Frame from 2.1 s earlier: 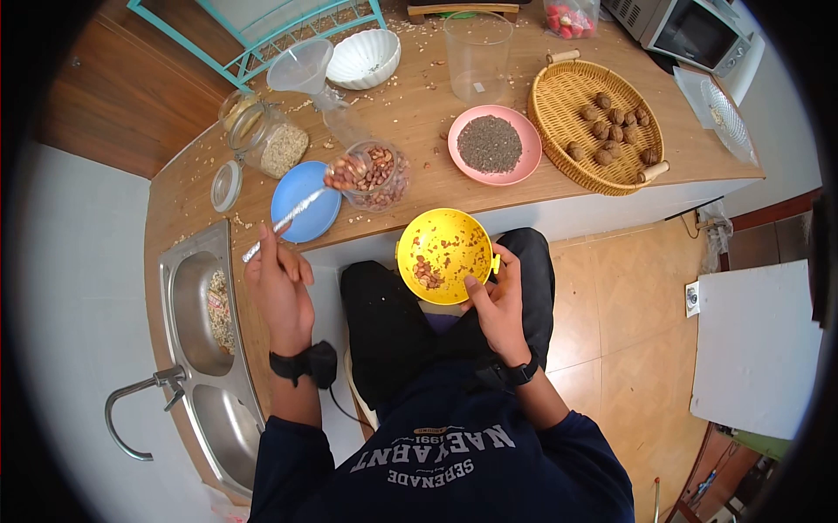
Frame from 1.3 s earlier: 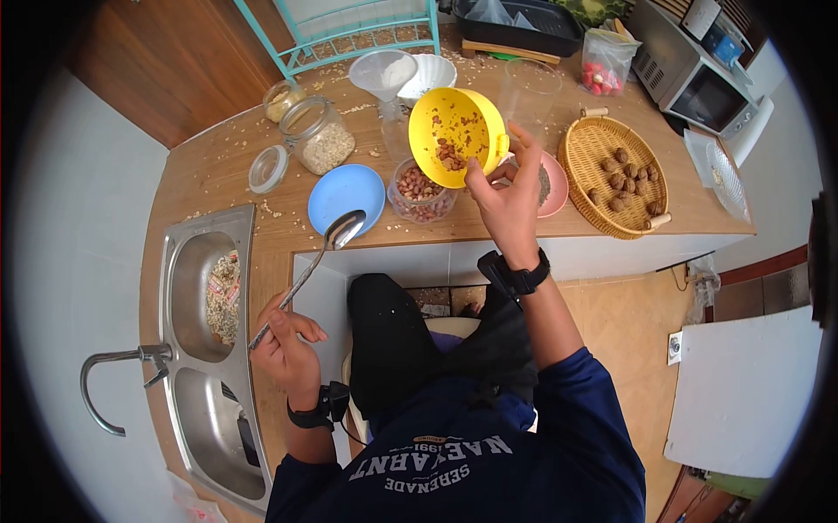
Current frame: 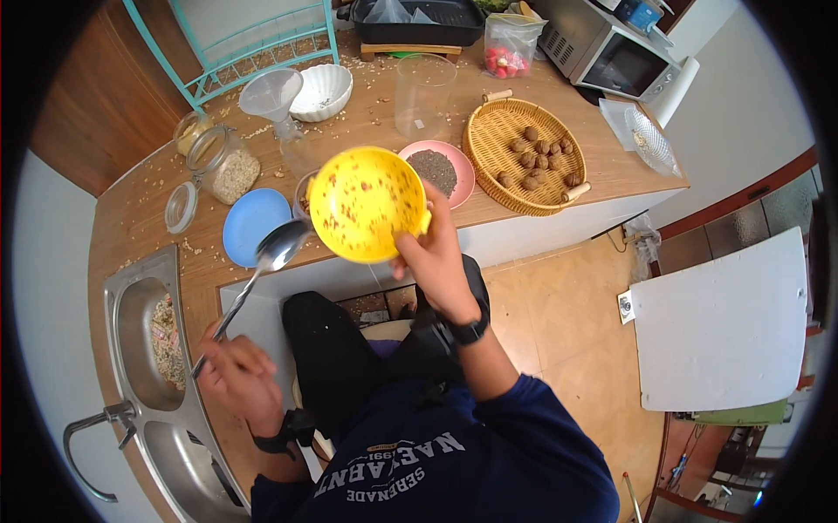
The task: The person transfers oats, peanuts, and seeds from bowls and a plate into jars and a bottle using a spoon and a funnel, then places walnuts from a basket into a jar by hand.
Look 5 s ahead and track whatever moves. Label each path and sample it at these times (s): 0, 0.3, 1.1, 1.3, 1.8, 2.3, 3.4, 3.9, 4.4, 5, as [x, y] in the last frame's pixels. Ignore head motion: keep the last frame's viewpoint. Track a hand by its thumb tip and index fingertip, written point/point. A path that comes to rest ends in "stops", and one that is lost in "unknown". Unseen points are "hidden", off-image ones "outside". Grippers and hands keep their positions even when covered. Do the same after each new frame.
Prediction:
yellow bowl with handles: [368, 204] [443, 247] [528, 128] [503, 127] stops
metal spoon: [249, 288] [431, 297] [505, 132] [474, 123] stops
clear jar of peanuts: [305, 199] [305, 199] [305, 199] [305, 199] [330, 177] [333, 147] stops
pink plate of seeds: [437, 174] [437, 174] [437, 174] [437, 174] [437, 174] [437, 174] [332, 287] [304, 330] [292, 359] [300, 333]
tall clear plastic container: [423, 95] [423, 95] [423, 95] [423, 95] [423, 95] [423, 95] [423, 95] [423, 95] [393, 116] [395, 180]
left hand: [208, 340]/[249, 345] [402, 338]/[392, 318] [327, 366]/[325, 360] [326, 301]/[310, 277] [358, 223]/[344, 205] [358, 272]/[348, 255] [290, 302]/[302, 281] [267, 341]/[277, 326] [261, 370]/[270, 358] [271, 342]/[270, 325]
right hand: [397, 235]/[415, 184] [470, 275]/[480, 243] [559, 136]/[554, 136] [546, 133]/[550, 132] [522, 282]/[532, 260] [449, 245]/[455, 218] [375, 315]/[367, 305] [397, 137]/[405, 100] [388, 118]/[385, 113] [395, 213]/[382, 190]

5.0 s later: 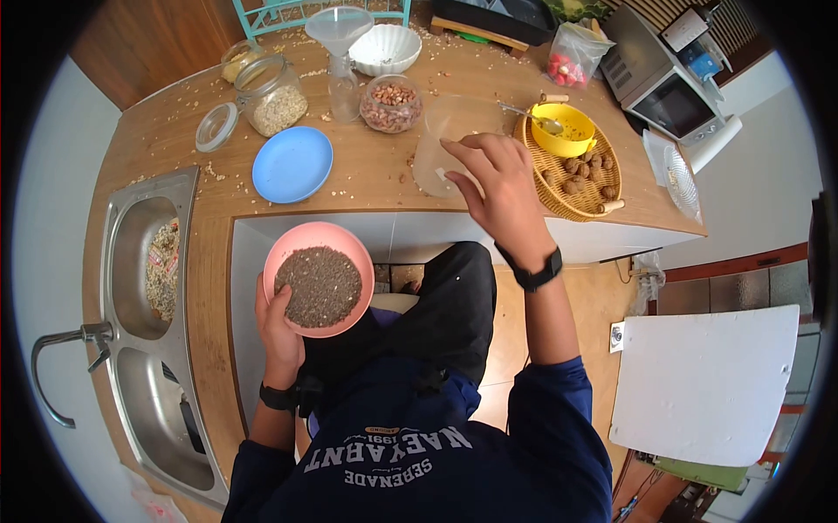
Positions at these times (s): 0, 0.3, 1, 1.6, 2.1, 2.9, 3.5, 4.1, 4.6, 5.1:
yellow bowl with handles: [562, 129] [562, 129] [562, 129] [562, 129] [562, 129] [562, 129] [554, 130] [486, 153] [456, 137] [456, 137]
metal spoon: [532, 116] [532, 116] [532, 116] [532, 116] [532, 116] [529, 126] [527, 133] [490, 181] [453, 156] [491, 187]
pink plate of seeds: [318, 278] [349, 282] [368, 294] [360, 293] [350, 297] [340, 302] [351, 294] [337, 283] [333, 291] [339, 286]
tall clear plastic container: [452, 148] [454, 143] [454, 143] [454, 143] [453, 142] [473, 70] stops
left hand: [285, 283]/[286, 264] [320, 283]/[318, 264] [342, 287]/[346, 274] [328, 284]/[335, 274] [314, 294]/[322, 282] [301, 298]/[310, 287] [307, 290]/[316, 279] [295, 282]/[306, 270] stops
right hand: [455, 175]/[450, 149] [376, 306]/[369, 272] [391, 297]/[371, 281] [380, 302]/[362, 288] [454, 148]/[453, 123] [523, 84]/[526, 53] [561, 158]/[559, 151] [503, 200]/[506, 192] [468, 183]/[458, 157] [503, 228]/[509, 205]

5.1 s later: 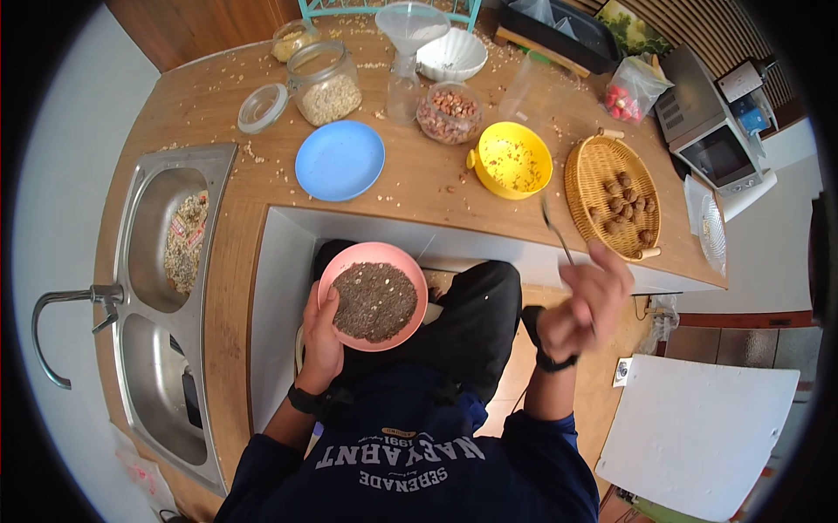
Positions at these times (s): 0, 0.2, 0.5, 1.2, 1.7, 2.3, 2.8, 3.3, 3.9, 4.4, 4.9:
pink plate of seeds: [373, 295] [395, 297] [455, 325] [519, 351] [521, 348] [516, 343] [509, 338] [508, 333] [505, 331] [514, 333] [515, 334]
translucent plastic funnel: [411, 27] [411, 27] [411, 27] [408, 24] [396, 17] [435, 76] [440, 81] stops
small clear bottle: [403, 93] [403, 93] [403, 93] [405, 95] [403, 101] [428, 153] stops
left hand: [329, 289]/[340, 277] [352, 287]/[365, 271] [429, 305]/[435, 295] [436, 69]/[404, 74] [428, 72]/[393, 83] [450, 139]/[422, 133] [461, 201]/[459, 183] [449, 202]/[444, 199] [495, 197]/[496, 188] [499, 61]/[521, 26] [490, 30]/[484, 23]
right hand: [566, 284]/[574, 259] [497, 294]/[487, 283] [495, 320]/[477, 307] [559, 349]/[542, 335] [561, 347]/[542, 333] [554, 344]/[538, 328] [547, 336]/[531, 323] [543, 334]/[530, 320] [542, 333]/[527, 320] [549, 335]/[535, 320] [549, 335]/[535, 320]

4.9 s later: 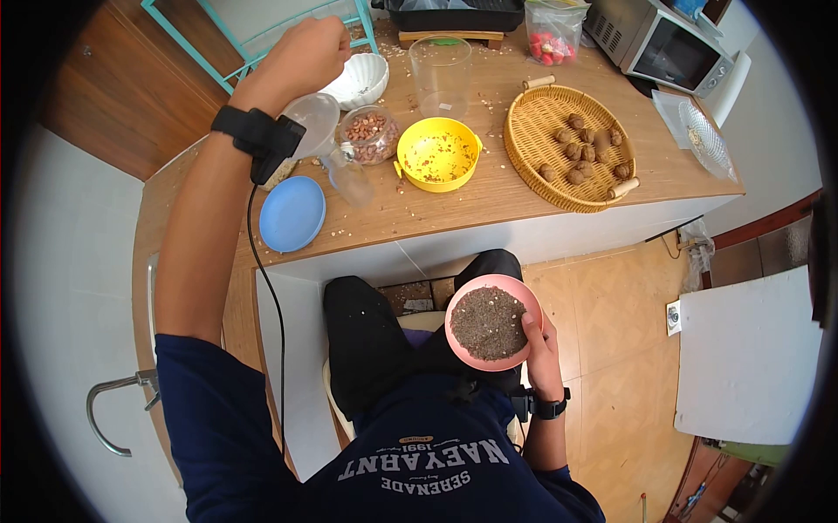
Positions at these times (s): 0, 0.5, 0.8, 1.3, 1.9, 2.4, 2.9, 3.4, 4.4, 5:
metal spoon: hidden hidden hidden [417, 355] [295, 327] [340, 312] [348, 317] [291, 268] [232, 179] [322, 287]
pink plate of seeds: [494, 322] [474, 294] [410, 284] [398, 290] [407, 298] [412, 302] [410, 286] [370, 236] [368, 234] [380, 263]
left hand: [341, 55]/[336, 51] [379, 324]/[375, 318] [402, 357]/[399, 337] [407, 371]/[407, 365] [312, 326]/[313, 319] [341, 315]/[344, 307] [347, 319]/[359, 310] [275, 272]/[291, 257] [244, 172]/[247, 151] [320, 292]/[328, 279]
right hand: [528, 314]/[515, 302] [514, 296]/[499, 283] [443, 290]/[432, 277] [426, 295]/[424, 277] [440, 298]/[436, 282] [439, 303]/[435, 285] [429, 300]/[438, 271] [392, 252]/[403, 218] [392, 257]/[400, 223] [406, 290]/[408, 246]

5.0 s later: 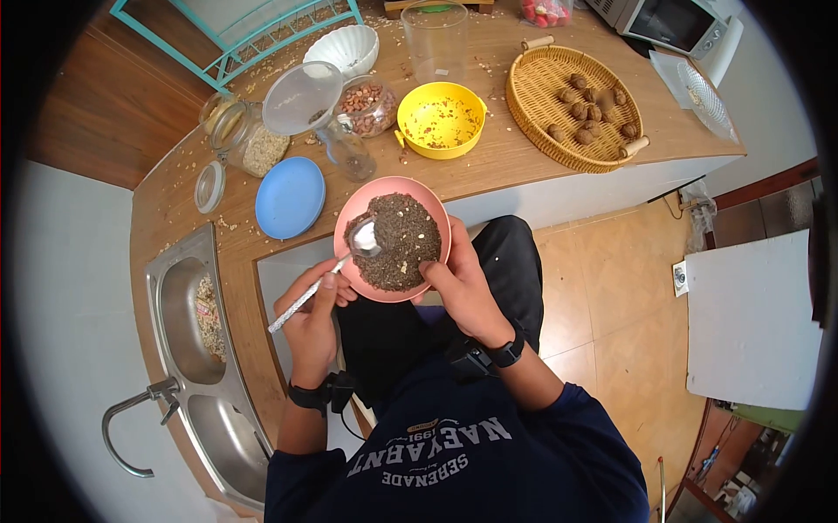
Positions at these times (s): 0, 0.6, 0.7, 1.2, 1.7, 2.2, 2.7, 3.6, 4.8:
metal spoon: [331, 271] [343, 269] [328, 262] [276, 211] [233, 141] [303, 227] [324, 261] [339, 258] [350, 272]
pink plate of seeds: [392, 238] [395, 231] [396, 220] [371, 189] [373, 199] [383, 207] [392, 213] [390, 220] [413, 218]
left hand: [329, 276]/[336, 261] [327, 278]/[339, 261] [309, 271]/[321, 253] [250, 225]/[266, 204] [234, 141]/[238, 125] [297, 242]/[305, 216] [320, 270]/[329, 255] [339, 268]/[345, 249] [350, 278]/[356, 263]
right hand: [423, 264]/[420, 217] [418, 257]/[427, 211] [416, 247]/[428, 204] [392, 213]/[404, 180] [393, 226]/[407, 187] [407, 236]/[417, 189] [416, 244]/[425, 193] [424, 255]/[430, 192] [441, 249]/[448, 200]

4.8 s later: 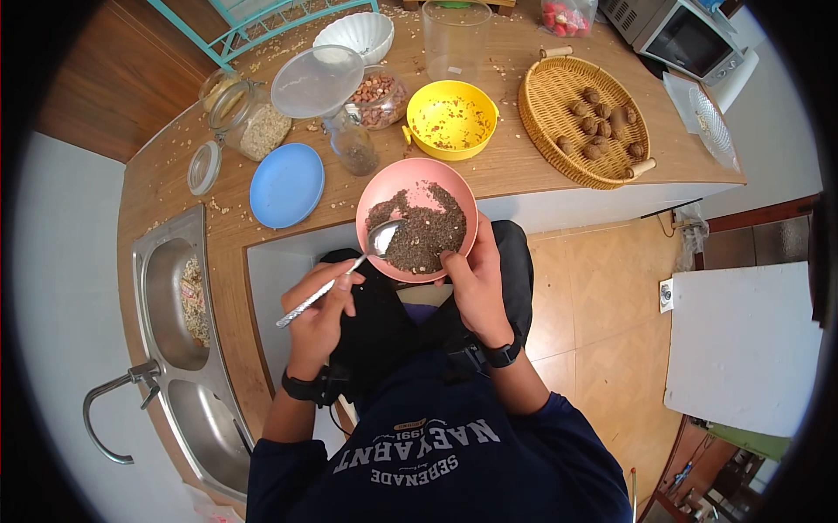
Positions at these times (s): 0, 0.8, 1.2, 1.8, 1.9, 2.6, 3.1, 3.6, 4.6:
metal spoon: [347, 271] [296, 230] [275, 192] [238, 111] [242, 119] [335, 266] [364, 289] [346, 273] [361, 281]
pink plate of seeds: [416, 220] [376, 195] [373, 178] [389, 198] [395, 200] [392, 238] [391, 253] [394, 255] [425, 230]
left hand: [347, 277]/[354, 262] [280, 230]/[295, 215] [249, 195]/[267, 181] [241, 109]/[245, 94] [246, 121]/[245, 99] [335, 274]/[336, 271] [356, 302]/[359, 302] [346, 280]/[346, 281] [361, 283]/[366, 281]
right hand: [443, 254]/[454, 204] [402, 225]/[414, 180] [396, 208]/[415, 164] [412, 227]/[424, 185] [419, 229]/[430, 186] [430, 271]/[432, 211] [431, 282]/[426, 225] [432, 281]/[431, 225] [447, 265]/[468, 214]

